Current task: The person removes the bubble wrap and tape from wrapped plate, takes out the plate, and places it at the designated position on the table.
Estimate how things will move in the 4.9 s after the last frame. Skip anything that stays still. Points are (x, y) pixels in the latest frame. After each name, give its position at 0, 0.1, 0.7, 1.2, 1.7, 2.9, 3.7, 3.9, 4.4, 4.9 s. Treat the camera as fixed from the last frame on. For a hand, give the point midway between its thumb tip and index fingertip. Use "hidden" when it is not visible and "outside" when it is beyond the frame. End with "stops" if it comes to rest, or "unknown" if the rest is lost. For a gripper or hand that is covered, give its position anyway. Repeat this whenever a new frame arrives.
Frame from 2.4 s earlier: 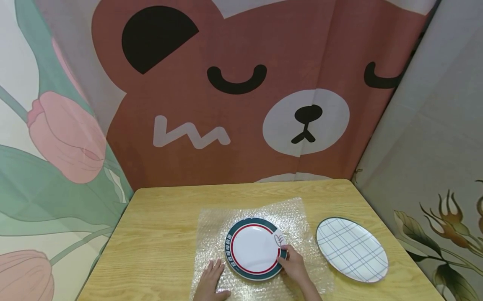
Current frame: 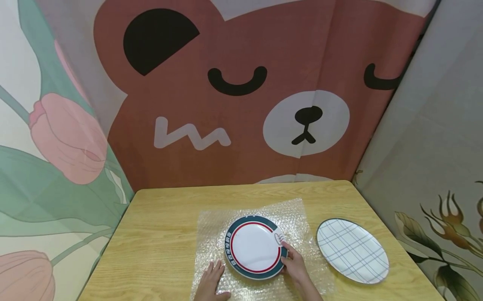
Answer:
white plate with teal rim and red ring: (255, 247) (256, 247) (258, 248) (261, 247) (265, 244) (279, 240) (289, 239) (291, 239) (297, 238) (302, 238)
right hand: (285, 252) (285, 252) (288, 253) (291, 251) (295, 250) (309, 249) (319, 250) (320, 250) (327, 251) (332, 252)

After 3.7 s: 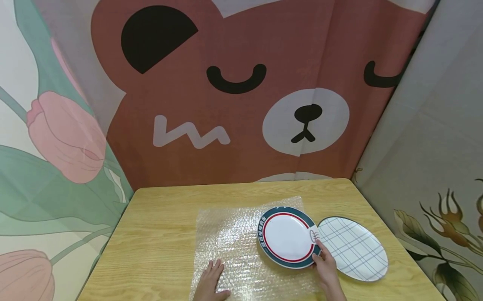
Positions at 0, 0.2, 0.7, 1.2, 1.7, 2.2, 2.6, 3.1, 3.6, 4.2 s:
white plate with teal rim and red ring: (288, 237) (290, 237) (296, 237) (302, 236) (308, 236) (313, 237) (319, 238) (326, 239) (331, 241) (337, 242)
right hand: (318, 248) (320, 248) (326, 249) (332, 250) (339, 252) (344, 254) (349, 256) (354, 259) (360, 260) (365, 260)

